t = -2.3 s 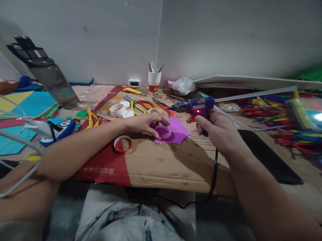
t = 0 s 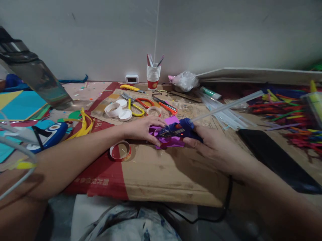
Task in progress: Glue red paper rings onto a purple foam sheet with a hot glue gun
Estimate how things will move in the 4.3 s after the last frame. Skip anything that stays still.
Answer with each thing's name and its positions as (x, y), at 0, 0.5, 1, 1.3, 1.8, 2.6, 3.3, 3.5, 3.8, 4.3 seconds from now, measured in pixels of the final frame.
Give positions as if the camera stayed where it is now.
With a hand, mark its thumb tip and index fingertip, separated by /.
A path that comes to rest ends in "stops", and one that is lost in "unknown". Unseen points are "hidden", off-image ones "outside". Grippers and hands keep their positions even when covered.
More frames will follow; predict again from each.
blue hot glue gun: (180, 129) (179, 129) (178, 128) (179, 128) (181, 128) (184, 127) (184, 129) (184, 129) (185, 126) (188, 127)
left hand: (159, 147)/(168, 131) (159, 148)/(166, 130) (160, 147)/(167, 132) (160, 147)/(167, 133) (160, 147)/(165, 126) (161, 146)/(167, 127) (161, 146)/(167, 128) (160, 145)/(164, 127) (157, 145)/(164, 124) (155, 146)/(167, 126)
right hand: (183, 137)/(186, 139) (181, 135)/(182, 136) (180, 135)/(177, 132) (181, 135)/(178, 132) (181, 136)/(181, 135) (185, 134)/(184, 134) (188, 136)/(189, 139) (187, 135)/(186, 136) (189, 134)/(187, 134) (193, 134)/(194, 137)

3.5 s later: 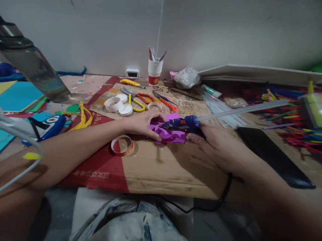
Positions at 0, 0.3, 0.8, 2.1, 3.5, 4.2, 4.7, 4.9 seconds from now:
purple foam sheet: (169, 131) (168, 129) (168, 130) (163, 127) (148, 131) stops
red paper ring: (163, 134) (163, 133) (163, 133) (160, 136) (153, 137) stops
red paper ring: (155, 108) (155, 108) (155, 108) (155, 108) (153, 105) (142, 102) stops
left hand: (160, 141)/(164, 122) (157, 140)/(164, 120) (154, 141)/(167, 122) (150, 132)/(142, 127) (156, 105)/(148, 103) (142, 96)/(137, 97) (147, 135)/(154, 121) (148, 138)/(155, 122)
right hand: (188, 131)/(186, 132) (190, 129)/(187, 130) (193, 130)/(194, 133) (190, 130)/(185, 128) (187, 131)/(185, 133) (184, 134)/(181, 134) (186, 134)/(182, 131) (187, 134)/(183, 134)

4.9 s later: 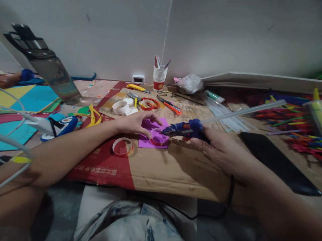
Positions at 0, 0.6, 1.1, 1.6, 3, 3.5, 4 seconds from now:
blue hot glue gun: (186, 129) (188, 128) (187, 129) (185, 130) (175, 127) (174, 131) (175, 132)
right hand: (190, 136)/(186, 136) (189, 136)/(187, 135) (189, 136)/(185, 134) (189, 137)/(184, 136) (177, 134)/(175, 135) (178, 137)/(179, 139) (179, 139)/(179, 141)

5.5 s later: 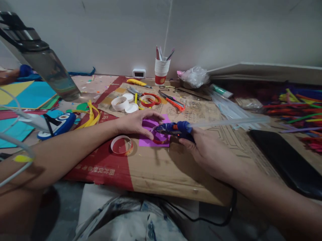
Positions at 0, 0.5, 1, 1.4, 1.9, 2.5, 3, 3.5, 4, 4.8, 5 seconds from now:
left hand: (154, 140)/(164, 120) (153, 141)/(165, 120) (153, 141)/(165, 121) (153, 141)/(164, 129) stops

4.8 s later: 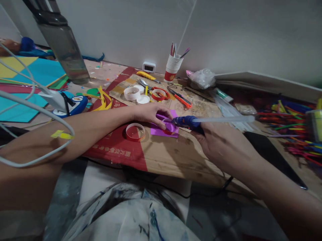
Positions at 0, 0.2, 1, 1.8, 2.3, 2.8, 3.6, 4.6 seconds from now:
right hand: (197, 130)/(196, 136) (198, 131)/(198, 137) (195, 131)/(192, 136) (195, 130)/(190, 134) (193, 131)/(190, 134) (197, 133)/(194, 136) (197, 128)/(194, 128) (191, 130)/(190, 132)

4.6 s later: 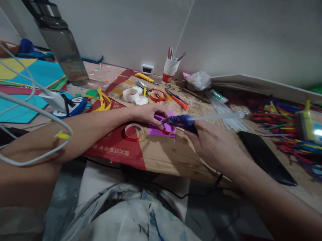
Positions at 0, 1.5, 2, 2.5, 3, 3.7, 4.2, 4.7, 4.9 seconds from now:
blue hot glue gun: (183, 123) (181, 126) (188, 126) (181, 126) (190, 127) (189, 127) (189, 127) (188, 126) (187, 125)
right hand: (188, 130)/(187, 132) (184, 131)/(180, 129) (191, 130)/(186, 129) (183, 131)/(181, 129) (193, 133)/(188, 128) (194, 136)/(189, 132) (193, 133)/(188, 135) (192, 133)/(186, 134) (191, 131)/(185, 132)

